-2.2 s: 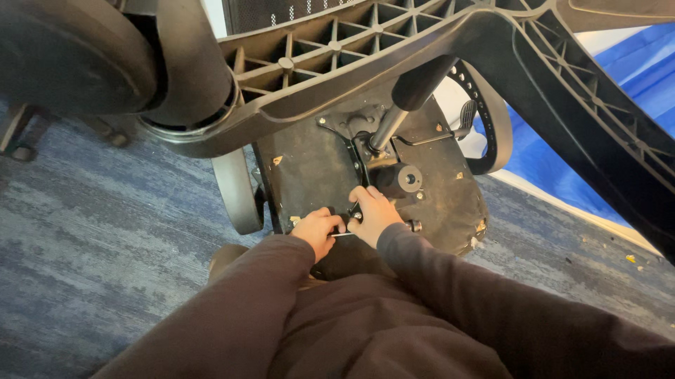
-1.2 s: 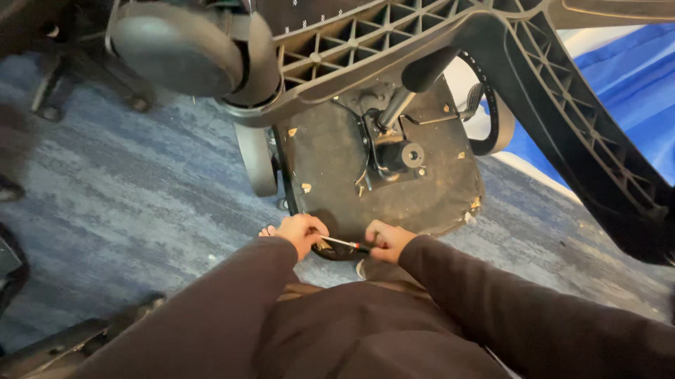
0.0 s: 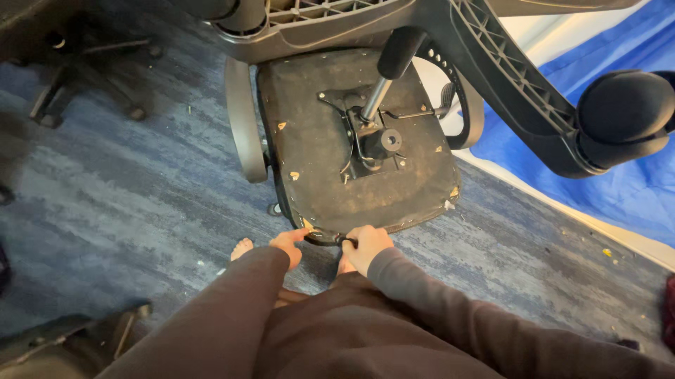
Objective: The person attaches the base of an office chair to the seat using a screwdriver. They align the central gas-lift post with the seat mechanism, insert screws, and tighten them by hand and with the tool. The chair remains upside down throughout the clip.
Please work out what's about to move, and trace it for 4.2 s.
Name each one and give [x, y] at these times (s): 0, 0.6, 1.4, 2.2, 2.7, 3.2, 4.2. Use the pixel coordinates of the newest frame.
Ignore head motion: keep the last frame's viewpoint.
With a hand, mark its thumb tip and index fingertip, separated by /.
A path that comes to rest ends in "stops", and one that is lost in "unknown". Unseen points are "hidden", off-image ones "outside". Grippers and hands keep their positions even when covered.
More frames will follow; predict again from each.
red and black screwdriver: [340, 239] [326, 243] [316, 232] [305, 219] [312, 219] [305, 223] [313, 225]
right hand: [345, 241]/[346, 239] [331, 245]/[332, 241] [315, 238]/[317, 227] [313, 227]/[302, 215] [315, 220]/[321, 207] [311, 245]/[299, 226] [320, 229]/[315, 217]

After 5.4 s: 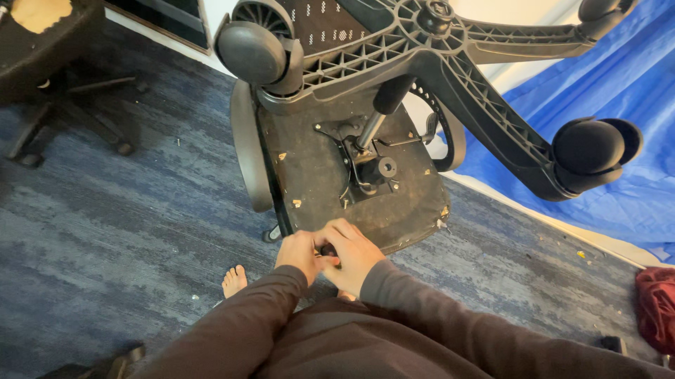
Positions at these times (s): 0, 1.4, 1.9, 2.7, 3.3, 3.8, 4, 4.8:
red and black screwdriver: [328, 251] [318, 247] [322, 248] [342, 235] [340, 226] [337, 220] stops
left hand: [338, 258]/[323, 250] [332, 261]/[325, 244] [329, 258]/[324, 248] [295, 262]/[302, 246] [316, 257]/[311, 245] [312, 259]/[315, 254] [310, 264]/[316, 249] [314, 263]/[312, 258]
right hand: [331, 263]/[325, 246] [329, 261]/[322, 254] [330, 262]/[320, 242] [355, 247]/[354, 238] [364, 232]/[365, 214] [324, 266]/[314, 259] [337, 264]/[327, 260] [329, 258]/[322, 251]

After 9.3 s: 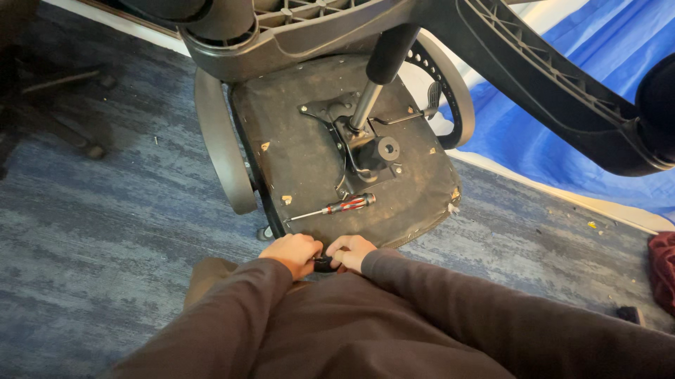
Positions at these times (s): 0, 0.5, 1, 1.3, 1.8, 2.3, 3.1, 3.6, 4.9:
right hand: [339, 254]/[329, 252] [338, 255]/[331, 253] [337, 255]/[330, 253] [336, 255]/[330, 254] [334, 264]/[324, 255] [312, 257]/[325, 252] [315, 261]/[317, 253] [314, 261]/[321, 255] [315, 269]/[313, 255]

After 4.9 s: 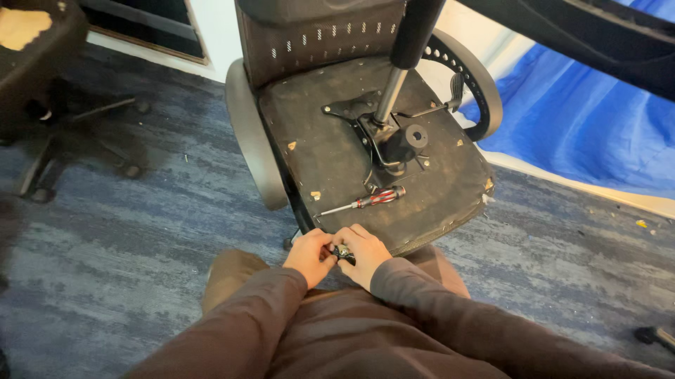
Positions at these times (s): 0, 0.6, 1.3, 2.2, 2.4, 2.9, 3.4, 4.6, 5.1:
red and black screwdriver: [365, 202] [365, 202] [365, 202] [365, 202] [365, 202] [365, 202] [365, 202] [458, 208] [472, 213]
black office chair with wheeled base: [380, 136] [380, 136] [380, 136] [380, 136] [380, 136] [380, 136] [380, 136] [416, 136] [410, 141]
long metal bolt: [341, 251] hidden hidden [339, 251] [343, 253] [341, 250] [344, 233] [402, 194] [402, 194]
left hand: [331, 257]/[338, 241] [326, 258]/[336, 244] [331, 264]/[339, 248] [328, 262]/[340, 247] [329, 261]/[339, 245] [331, 259]/[338, 249] [328, 258]/[339, 247] [406, 232]/[412, 220] [395, 252]/[385, 241]
right hand: [342, 260]/[339, 245] [344, 260]/[340, 252] [343, 253]/[341, 252] [347, 257]/[340, 253] [346, 262]/[344, 249] [342, 260]/[341, 250] [358, 232]/[353, 224] [476, 216]/[477, 210] [478, 217]/[478, 210]

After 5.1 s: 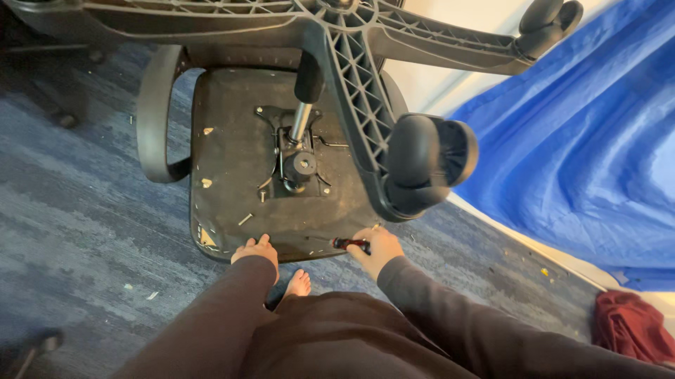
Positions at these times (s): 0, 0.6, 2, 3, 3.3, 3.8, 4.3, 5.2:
red and black screwdriver: [344, 243] [365, 206] [337, 191] [332, 189] [327, 195] [333, 196] [321, 192] [322, 198]
left hand: [268, 265]/[266, 251] [304, 268]/[305, 250] [300, 231]/[302, 209] [331, 206]/[322, 186] [336, 202]/[328, 185] [326, 210]/[324, 198] [325, 212]/[308, 192] [327, 211]/[306, 193]
right hand: [351, 247]/[356, 241] [363, 212]/[365, 200] [352, 181]/[353, 179] [341, 192]/[336, 178] [337, 199]/[331, 184] [350, 202]/[343, 192] [338, 192]/[328, 180] [339, 193]/[326, 186]

